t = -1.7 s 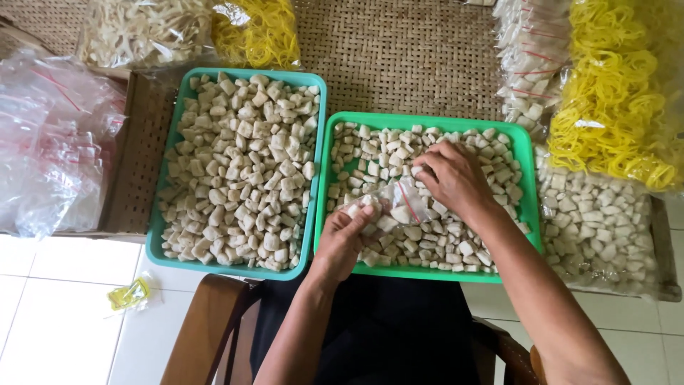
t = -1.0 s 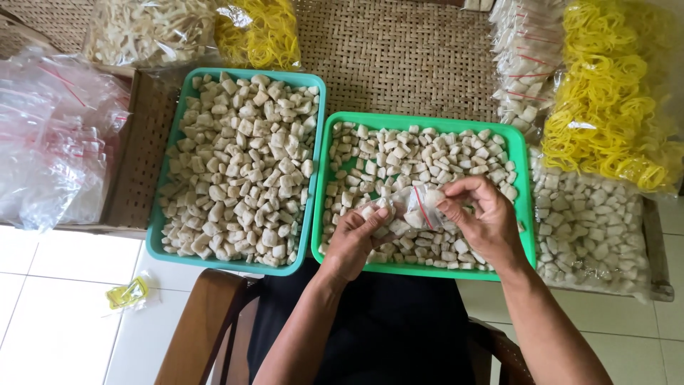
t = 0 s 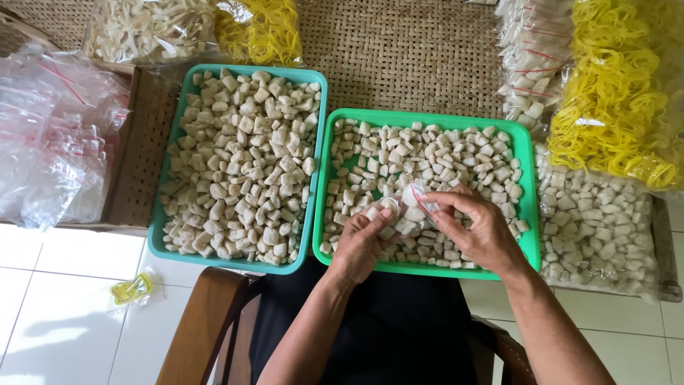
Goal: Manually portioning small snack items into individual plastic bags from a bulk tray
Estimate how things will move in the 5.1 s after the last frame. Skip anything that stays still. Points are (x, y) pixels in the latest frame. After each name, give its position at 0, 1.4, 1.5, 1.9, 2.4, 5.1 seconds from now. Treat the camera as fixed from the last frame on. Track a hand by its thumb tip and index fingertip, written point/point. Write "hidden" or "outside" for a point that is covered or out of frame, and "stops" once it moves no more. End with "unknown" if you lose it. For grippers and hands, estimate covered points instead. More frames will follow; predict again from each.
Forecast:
small clear zip bag of snack pieces: (402, 211) (417, 210) (417, 210) (427, 221) (429, 224) outside
left hand: (393, 208)/(399, 214) (411, 223)/(413, 202) (415, 228)/(418, 206) (416, 235)/(412, 197) (438, 212)/(433, 200) unknown
right hand: (434, 217)/(425, 199) (432, 217)/(431, 197) (432, 215)/(431, 197) (446, 219)/(442, 211) (448, 216)/(448, 178) outside

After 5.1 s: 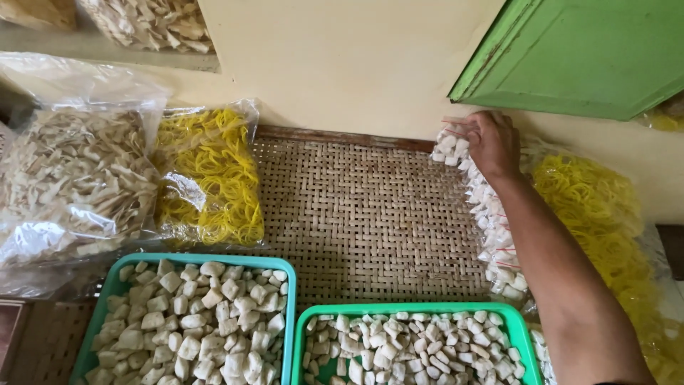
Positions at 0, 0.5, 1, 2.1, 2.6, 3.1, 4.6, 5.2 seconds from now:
right hand: (471, 135)/(470, 125) (462, 166)/(465, 164) (463, 208)/(459, 203) outside/(496, 358) outside/(498, 368) outside/(500, 381) outside outside

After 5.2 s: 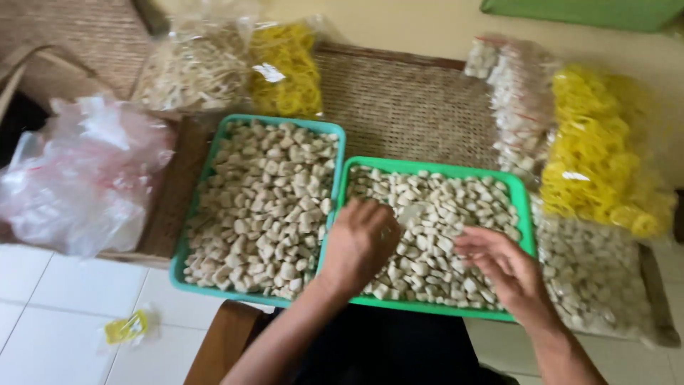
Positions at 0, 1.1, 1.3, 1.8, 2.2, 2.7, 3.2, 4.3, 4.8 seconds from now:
small clear zip bag with red seal: (410, 216) (447, 254) (472, 249) (456, 256) (445, 264) (436, 269) (437, 262) (443, 253) (391, 185)
left hand: (394, 222)/(386, 228) (439, 257)/(449, 240) (469, 275)/(449, 244) (459, 271)/(443, 246) (452, 264)/(443, 257) (444, 274)/(430, 268) (426, 277)/(422, 270) (426, 255)/(437, 259) (376, 191)/(384, 196)
right hand: (481, 257)/(465, 232) (464, 260)/(460, 232) (484, 244)/(490, 223) (470, 254)/(477, 229) (462, 264)/(467, 234) (453, 270)/(445, 259) (456, 271)/(455, 264) (453, 253)/(439, 246) (350, 296)/(342, 272)

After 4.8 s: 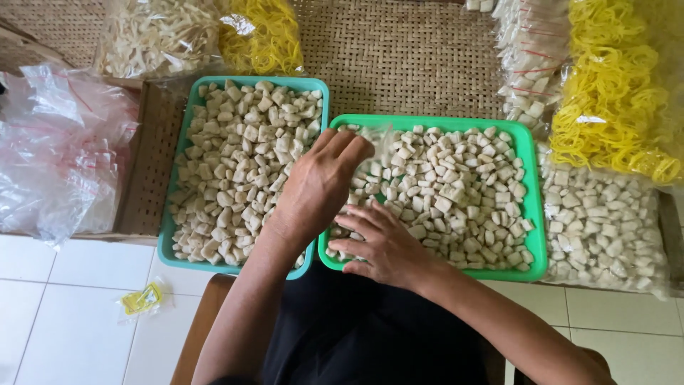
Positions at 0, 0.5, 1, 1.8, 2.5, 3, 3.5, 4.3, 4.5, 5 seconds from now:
small clear zip bag with red seal: (374, 145) (388, 155) (384, 156) (429, 180) (423, 219) (436, 191) (428, 203) (386, 176) (392, 187) (405, 202)
left hand: (357, 154)/(367, 159) (366, 158)/(373, 164) (370, 159)/(370, 166) (405, 184)/(411, 187) (438, 201)/(436, 204) (412, 218)/(401, 189) (427, 222)/(424, 208) (376, 194)/(380, 184) (380, 204)/(384, 194) (390, 218)/(396, 209)
right hand: (340, 267)/(332, 243) (439, 198)/(427, 178) (385, 203)/(378, 196) (445, 179)/(441, 160) (429, 237)/(424, 227) (440, 215)/(431, 208) (429, 228)/(415, 210) (399, 243)/(396, 239) (405, 253)/(403, 245) (456, 201)/(451, 185)

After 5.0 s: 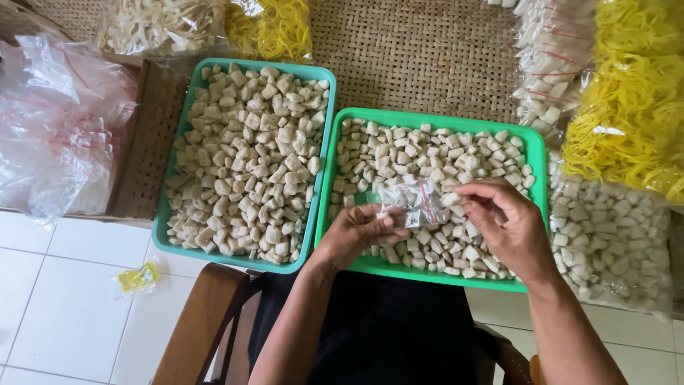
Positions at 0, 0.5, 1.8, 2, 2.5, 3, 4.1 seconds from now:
small clear zip bag with red seal: (409, 204) (423, 211) (436, 225) stops
left hand: (393, 220)/(400, 210) (406, 228)/(414, 220) (418, 239)/(426, 235) (420, 238)/(428, 235) (421, 243)/(424, 237) (417, 239)/(424, 242) (417, 242)/(425, 235)
right hand: (463, 208)/(459, 191) (454, 211)/(452, 198) (454, 257)/(432, 237) (452, 258)/(431, 243) (454, 258)/(427, 231) (448, 257)/(425, 234) (444, 259)/(422, 228)

